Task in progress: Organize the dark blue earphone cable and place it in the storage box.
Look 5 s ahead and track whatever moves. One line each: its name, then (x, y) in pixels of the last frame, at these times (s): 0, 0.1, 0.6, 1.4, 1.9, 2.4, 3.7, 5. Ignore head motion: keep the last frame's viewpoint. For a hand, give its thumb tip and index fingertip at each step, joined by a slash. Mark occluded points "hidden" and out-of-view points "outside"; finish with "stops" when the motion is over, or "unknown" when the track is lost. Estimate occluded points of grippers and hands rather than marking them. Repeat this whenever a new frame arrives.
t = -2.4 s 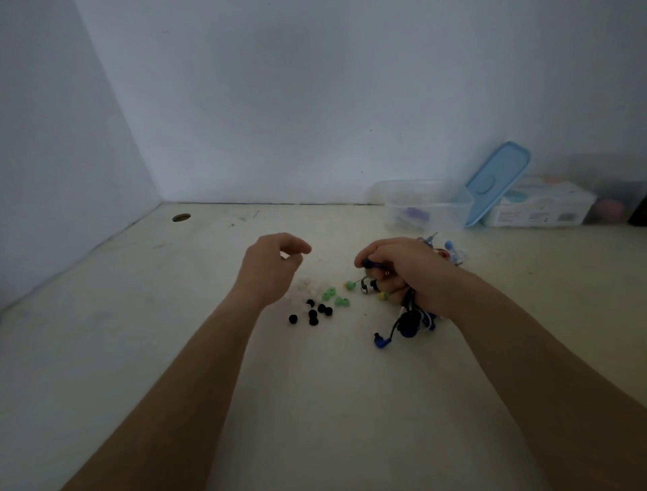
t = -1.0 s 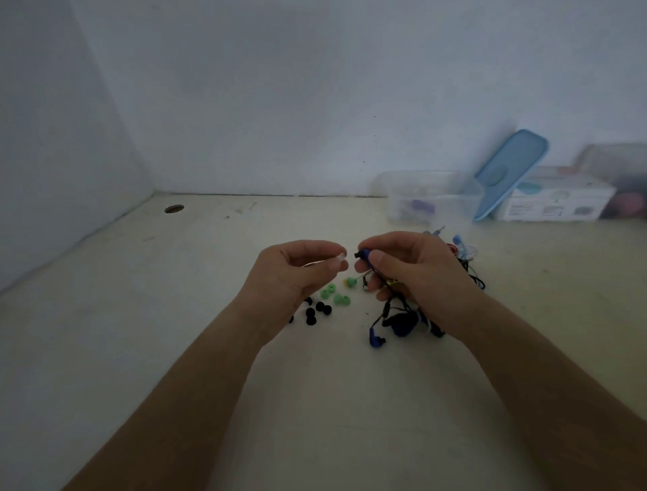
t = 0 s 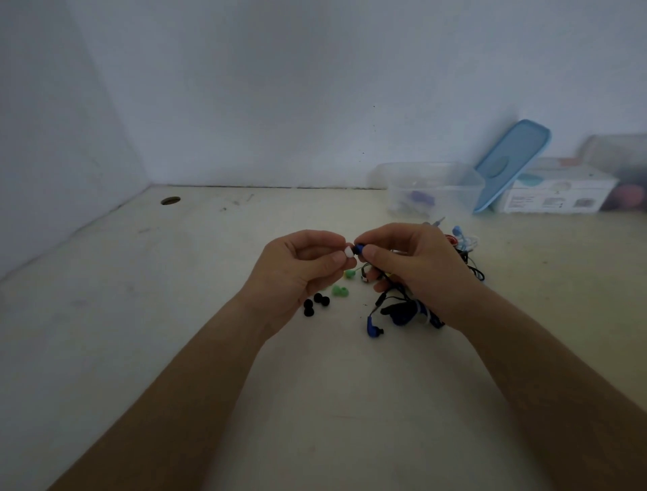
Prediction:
white ear tip: (349, 252) (350, 252) (352, 255) (352, 252) (352, 257) (352, 255) (355, 253) (356, 239)
left hand: (343, 258)/(346, 242) (345, 258)/(346, 243) (347, 262)/(351, 249) (349, 258)/(352, 247) (347, 262)/(352, 251) (346, 260)/(350, 249) (348, 258)/(357, 246) (349, 246)/(355, 232)

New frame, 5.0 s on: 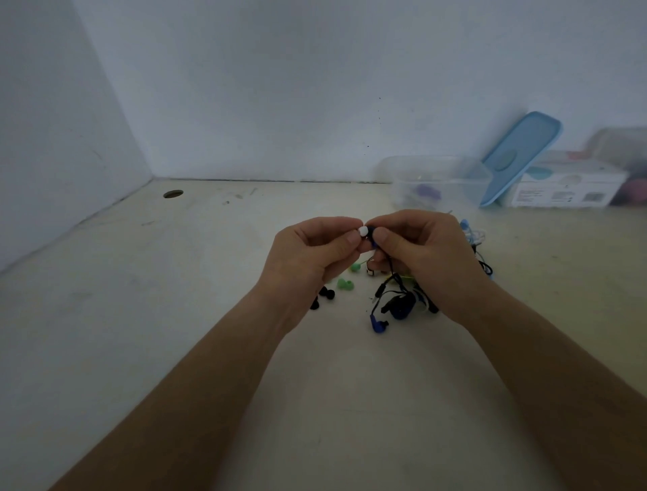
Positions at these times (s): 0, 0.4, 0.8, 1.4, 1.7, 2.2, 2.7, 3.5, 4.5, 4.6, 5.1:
white ear tip: (363, 231) (361, 230) (359, 233) (360, 237) (359, 238) (359, 239) (358, 243) (360, 245) stops
left hand: (356, 238)/(361, 224) (352, 234)/(361, 221) (354, 241)/(358, 225) (352, 244)/(359, 229) (353, 243)/(360, 231) (353, 244)/(359, 233) stops
right hand: (376, 234)/(367, 226) (378, 231)/(373, 222) (377, 232)/(371, 224) (376, 234)/(368, 227) (374, 236)/(368, 229) (374, 237)/(369, 229) (371, 241)/(368, 234) (368, 245)/(364, 240) (374, 245)/(366, 238) stops

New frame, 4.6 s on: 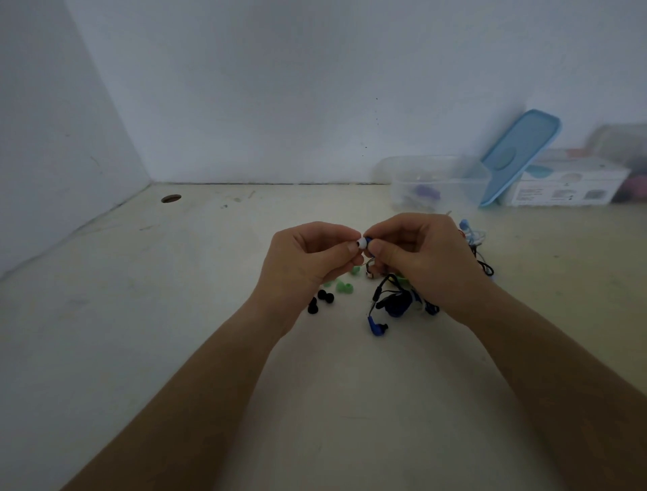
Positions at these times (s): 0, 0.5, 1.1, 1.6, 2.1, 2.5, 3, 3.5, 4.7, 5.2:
dark blue earphones: (396, 301) (396, 300) (398, 303) (399, 304) (398, 306) (380, 322) (432, 305) (415, 277) (407, 304) (406, 300)
white ear tip: (362, 243) (363, 245) (361, 247) (361, 244) hidden hidden hidden (367, 300) stops
white ear tip: hidden hidden hidden hidden hidden hidden hidden hidden (327, 235) (358, 245)
left hand: (353, 248)/(357, 238) (356, 245)/(359, 240) (358, 247)/(360, 241) (361, 253)/(369, 233) (364, 246)/(368, 241) (361, 242)/(370, 240) (384, 287)/(395, 283) (334, 237)/(342, 241) (326, 237)/(327, 224) (354, 252)/(358, 237)
right hand: (372, 245)/(365, 237) (370, 247)/(367, 240) (372, 248)/(366, 241) (370, 244)/(372, 245) (399, 278)/(376, 294) (380, 319)/(348, 322) (427, 249)/(412, 237) (379, 228)/(357, 223) (367, 251)/(362, 251) (374, 242)/(371, 239)

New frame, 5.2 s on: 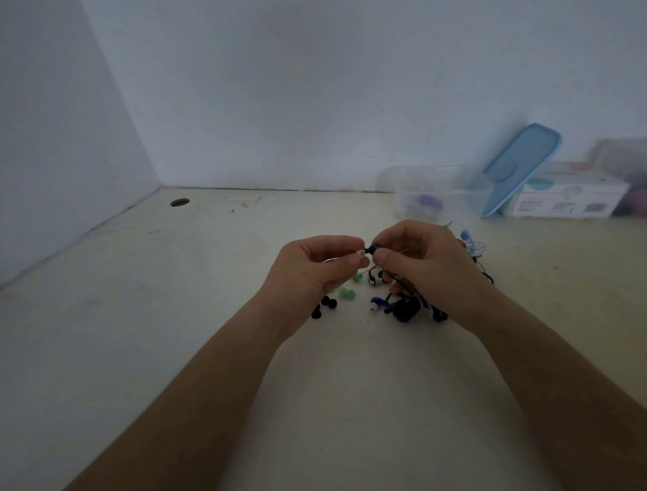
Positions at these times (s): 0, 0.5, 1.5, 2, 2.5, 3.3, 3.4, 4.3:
white ear tip: (361, 253) (362, 257) (367, 265) (365, 263) (366, 262) (366, 262) (365, 262) hidden
left hand: (357, 260)/(361, 246) (359, 264)/(363, 250) (366, 270)/(362, 258) (362, 266)/(361, 255) (363, 266)/(361, 254) (362, 265)/(363, 255) (362, 266)/(362, 256) (378, 309)/(383, 287)
right hand: (377, 251)/(374, 248) (375, 255)/(371, 251) (376, 262)/(369, 256) (371, 264)/(368, 256) (373, 263)/(367, 255) (372, 262)/(368, 254) (371, 262)/(367, 255) (409, 312)/(387, 297)

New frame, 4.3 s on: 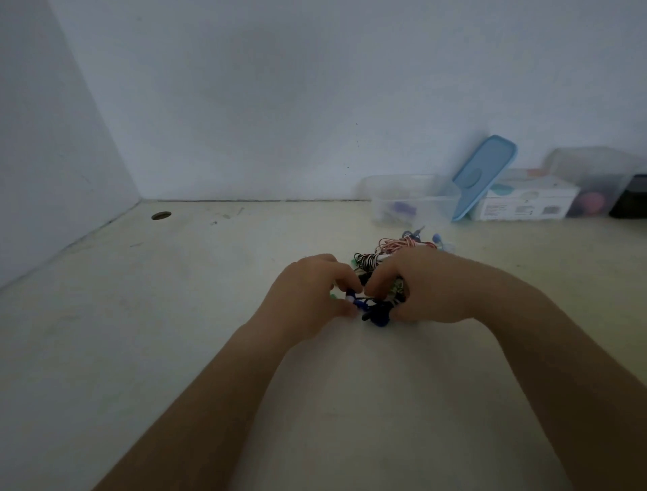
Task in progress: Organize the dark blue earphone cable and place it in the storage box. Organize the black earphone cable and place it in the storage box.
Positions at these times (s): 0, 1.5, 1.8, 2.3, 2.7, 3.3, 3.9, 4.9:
dark blue earphones: (376, 309) (430, 195) stops
black earphones: hidden (419, 265) (419, 265) (421, 262) (427, 217) (424, 231) (413, 340) (397, 304)
left hand: (357, 311)/(361, 289) (397, 164)/(387, 158) (390, 193)/(393, 195) (386, 254)/(392, 249) (378, 239)/(385, 228) (378, 254)/(379, 245) (383, 305)/(382, 288) (286, 321)/(282, 308)
right hand: (385, 311)/(364, 299) (442, 157)/(430, 153) (443, 177)/(430, 177) (422, 278)/(415, 260) (437, 197)/(430, 200) (434, 207)/(418, 215) (426, 291)/(424, 293) (351, 269)/(336, 263)

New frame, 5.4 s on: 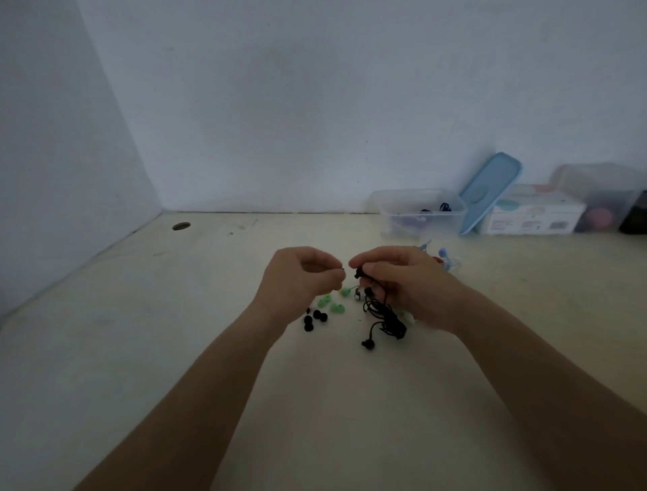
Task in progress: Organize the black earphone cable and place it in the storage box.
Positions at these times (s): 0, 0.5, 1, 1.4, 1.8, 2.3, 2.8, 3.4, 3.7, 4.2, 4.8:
black ear tip: (324, 294) (364, 261) (364, 260) (364, 265) (364, 274) (365, 277) stops
left hand: (343, 275)/(340, 270) (354, 271)/(360, 259) (365, 270)/(362, 256) (358, 272)/(365, 259) (363, 281)/(366, 270) (362, 286)/(367, 274) (359, 284)/(362, 273) (359, 284)/(363, 275) (358, 282)/(362, 272) (359, 281)/(361, 271) (359, 287)/(362, 276)
right hand: (365, 269)/(349, 267) (381, 260)/(371, 255) (379, 263)/(373, 258) (378, 266)/(372, 262) (378, 273)/(369, 267) (378, 274)/(370, 270) (373, 273)/(369, 266) (376, 274)/(368, 269) (372, 274)/(367, 266) stops

